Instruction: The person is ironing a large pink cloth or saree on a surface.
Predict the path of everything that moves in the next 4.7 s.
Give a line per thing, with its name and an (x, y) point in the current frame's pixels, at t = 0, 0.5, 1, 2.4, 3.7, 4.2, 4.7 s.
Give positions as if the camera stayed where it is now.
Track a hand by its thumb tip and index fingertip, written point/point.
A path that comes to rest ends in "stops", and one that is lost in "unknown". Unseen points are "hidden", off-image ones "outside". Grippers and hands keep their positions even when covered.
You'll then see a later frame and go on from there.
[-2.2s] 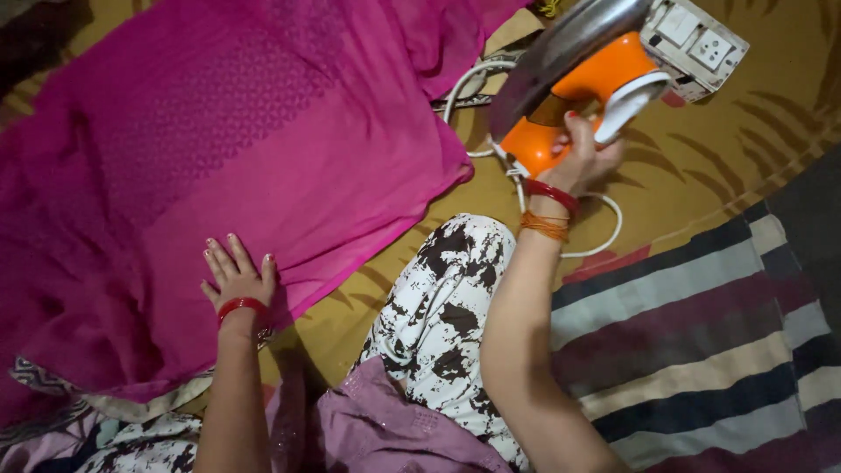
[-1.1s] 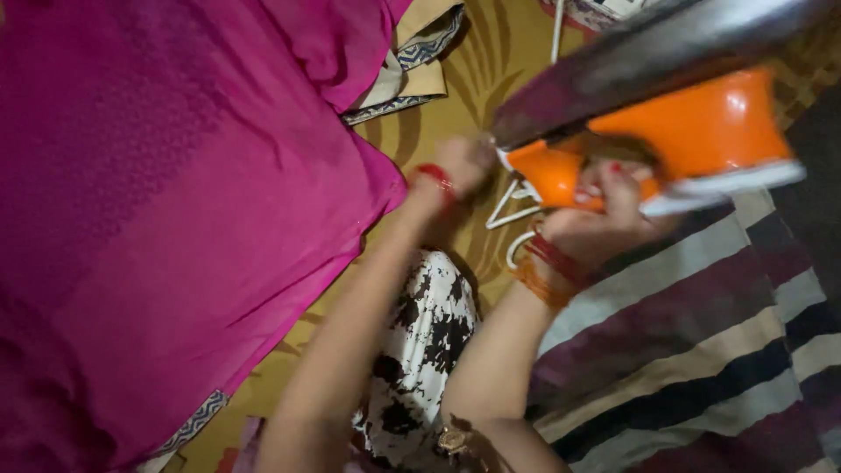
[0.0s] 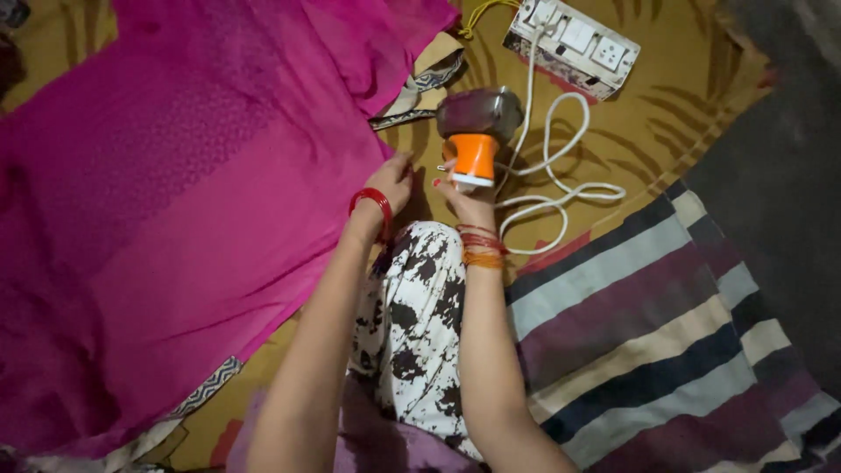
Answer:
orange and white electric iron: (476, 134) (392, 106) stops
large pink saree: (177, 197) (177, 197) (164, 206) (145, 201) (133, 176) (117, 176) (120, 175)
left hand: (408, 173)/(408, 149) (304, 231)/(300, 210) (236, 339)/(200, 310) (192, 331)/(180, 322) (164, 325)/(162, 312) (100, 358)/(96, 344) (98, 369)/(88, 356)
right hand: (436, 186)/(448, 169) (461, 194)/(474, 176) (268, 302)/(243, 283) (254, 256)/(246, 249) (235, 247)/(227, 242) (242, 232)/(230, 226) (233, 232)/(223, 225)

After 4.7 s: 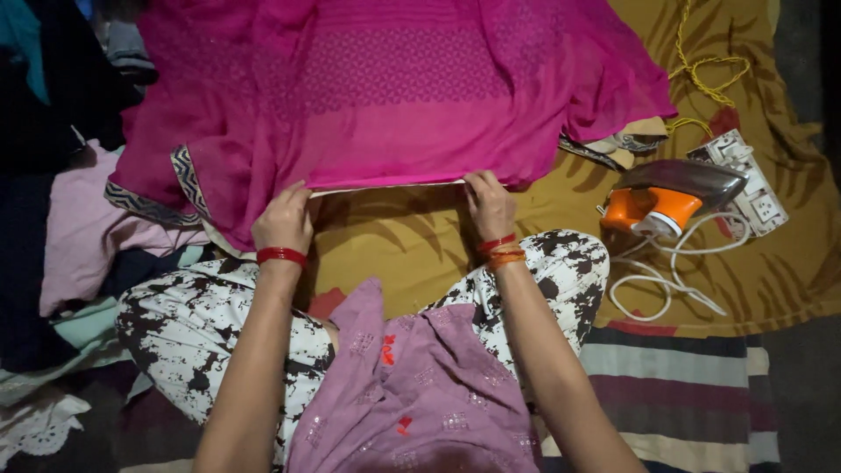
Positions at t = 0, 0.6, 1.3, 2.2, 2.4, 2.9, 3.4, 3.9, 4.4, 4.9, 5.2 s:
large pink saree: (392, 85) (401, 87) (404, 89) (394, 92) (394, 92) (407, 114) (399, 121) (381, 116) (351, 112) (324, 100) (313, 96)
left hand: (304, 205)/(308, 191) (429, 215)/(432, 192) (446, 201)/(442, 183) (406, 201)/(404, 190) (402, 210)/(402, 197) (413, 258)/(414, 244) (333, 244)/(330, 230) (237, 205)/(234, 193) (217, 199)/(212, 195) (211, 197)/(208, 194) (203, 197)/(202, 193)
right hand: (466, 186)/(467, 176) (467, 183)/(471, 176) (459, 188)/(465, 180) (479, 173)/(482, 163) (477, 176)/(478, 163) (478, 173)/(475, 167) (507, 159)/(509, 153) (474, 169)/(478, 158) (433, 190)/(422, 174) (458, 99)/(446, 93) (446, 48)/(446, 36)

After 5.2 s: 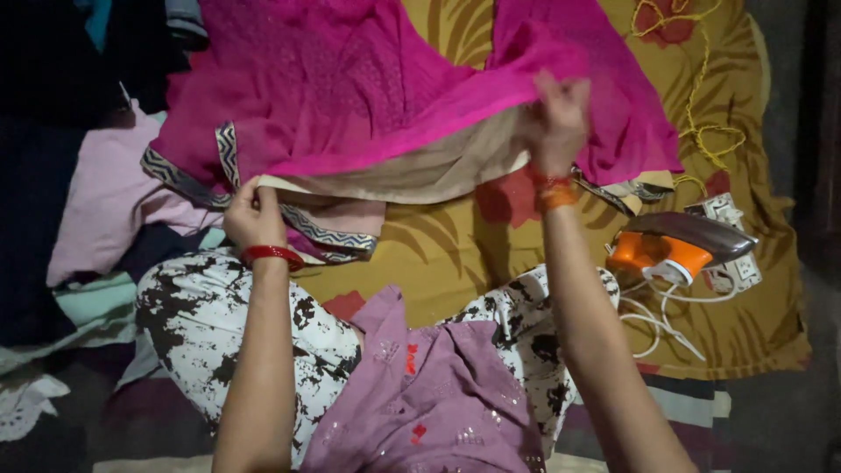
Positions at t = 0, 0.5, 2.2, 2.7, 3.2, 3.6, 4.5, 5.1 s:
large pink saree: (401, 105) (413, 112) (464, 96) (621, 35) (472, 77) (469, 133) (467, 145) (475, 154)
left hand: (265, 180)/(262, 175) (258, 183)/(257, 176) (304, 76)/(302, 67) outside (324, 166)/(328, 156) (330, 231)/(333, 218) (418, 237)/(428, 220) (380, 197)/(371, 163)
right hand: (535, 88)/(539, 78) (493, 188)/(492, 185) (663, 88)/(662, 84) (757, 26)/(762, 9) (630, 179)/(632, 164) (605, 237)/(605, 229) (503, 234)/(502, 222) (553, 194)/(577, 172)

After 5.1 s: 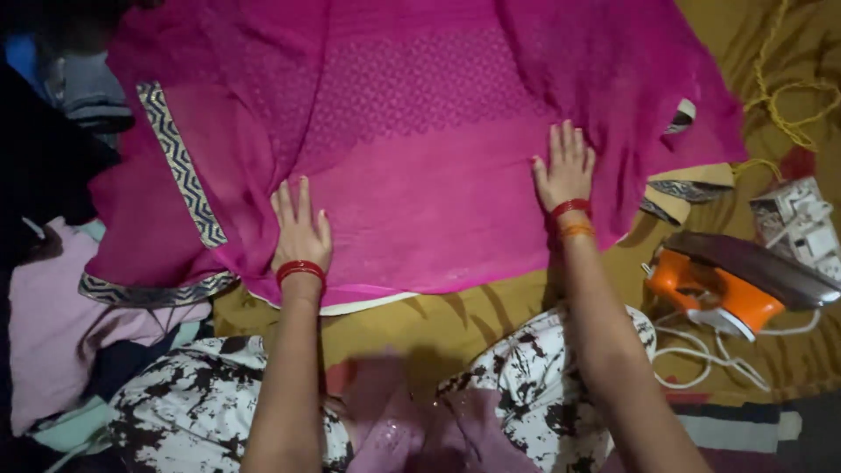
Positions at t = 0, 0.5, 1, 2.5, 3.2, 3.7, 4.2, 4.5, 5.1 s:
large pink saree: (420, 138) (413, 126) (415, 115) (429, 97) (435, 111) (433, 107) (428, 117) stops
left hand: (322, 212)/(302, 176) (325, 210)/(306, 172) (320, 194)/(303, 159) (361, 15)/outside (421, 43)/(409, 4) (360, 25)/outside (414, 55)/(402, 15) (389, 47)/(378, 9) (411, 64)/(397, 26)
right hand: (526, 161)/(550, 128) (383, 150)/(383, 103) (444, 11)/outside (418, 26)/outside (424, 43)/(429, 4) (490, 16)/outside (420, 48)/(425, 10) (445, 40)/(463, 2) (422, 59)/(430, 25)

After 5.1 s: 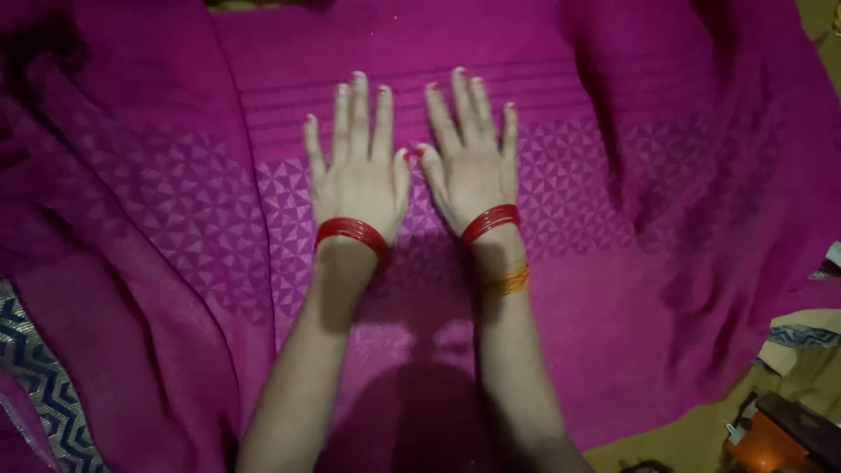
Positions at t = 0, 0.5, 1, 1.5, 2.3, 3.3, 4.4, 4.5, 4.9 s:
large pink saree: (420, 236) (406, 214) (414, 216) (382, 241) (377, 261) (372, 265) (380, 265) (390, 240) (390, 240)
left hand: (404, 150)/(382, 87) (374, 99)/(348, 29) (371, 287)/(345, 232) (254, 397)/(218, 348) (270, 460)/(229, 421) (366, 449)/(348, 404) outside/(289, 443) outside/(296, 446) outside/(406, 432)
right hand: (420, 143)/(435, 85) (492, 125)/(537, 69) (420, 281)/(440, 229) (470, 319)/(510, 273) (409, 419)/(438, 367) (481, 379)/(525, 338) (528, 385)/(576, 359) (561, 391)/(612, 371) outside

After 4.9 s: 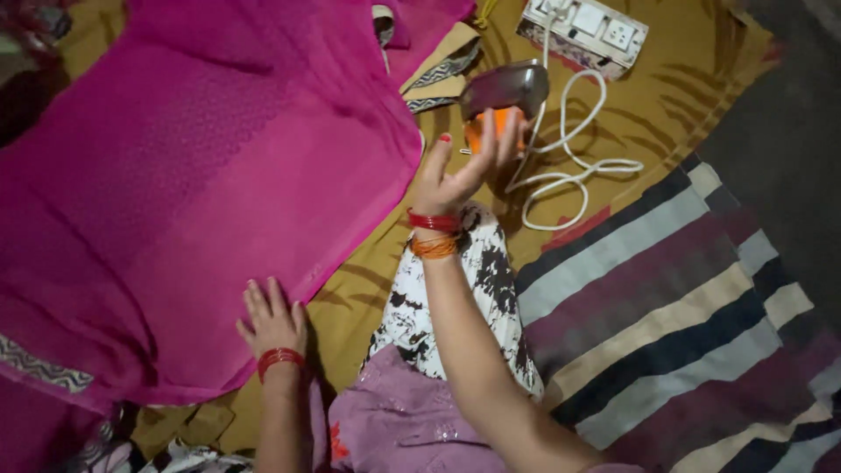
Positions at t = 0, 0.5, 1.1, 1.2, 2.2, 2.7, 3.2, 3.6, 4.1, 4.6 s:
orange and white electric iron: (502, 108) (493, 101) (383, 98) (354, 113) (266, 144) (243, 179) (251, 224) (216, 223) (222, 262) (173, 252)
left hand: (298, 303)/(270, 277) (370, 245)/(347, 214) (290, 264)/(259, 248) (280, 270)/(245, 256) (233, 286)/(192, 279) (229, 284)/(188, 277) (224, 288)/(187, 281) (220, 288)/(178, 284) (229, 312)/(165, 291) (240, 321)/(175, 292)
right hand: (447, 137)/(489, 111) (470, 129)/(489, 128) (382, 126)/(389, 118) (358, 134)/(362, 126) (261, 135)/(264, 112) (244, 172)/(238, 148) (253, 215)/(245, 194) (221, 211)/(215, 193) (227, 251)/(215, 233) (171, 242)/(163, 226)

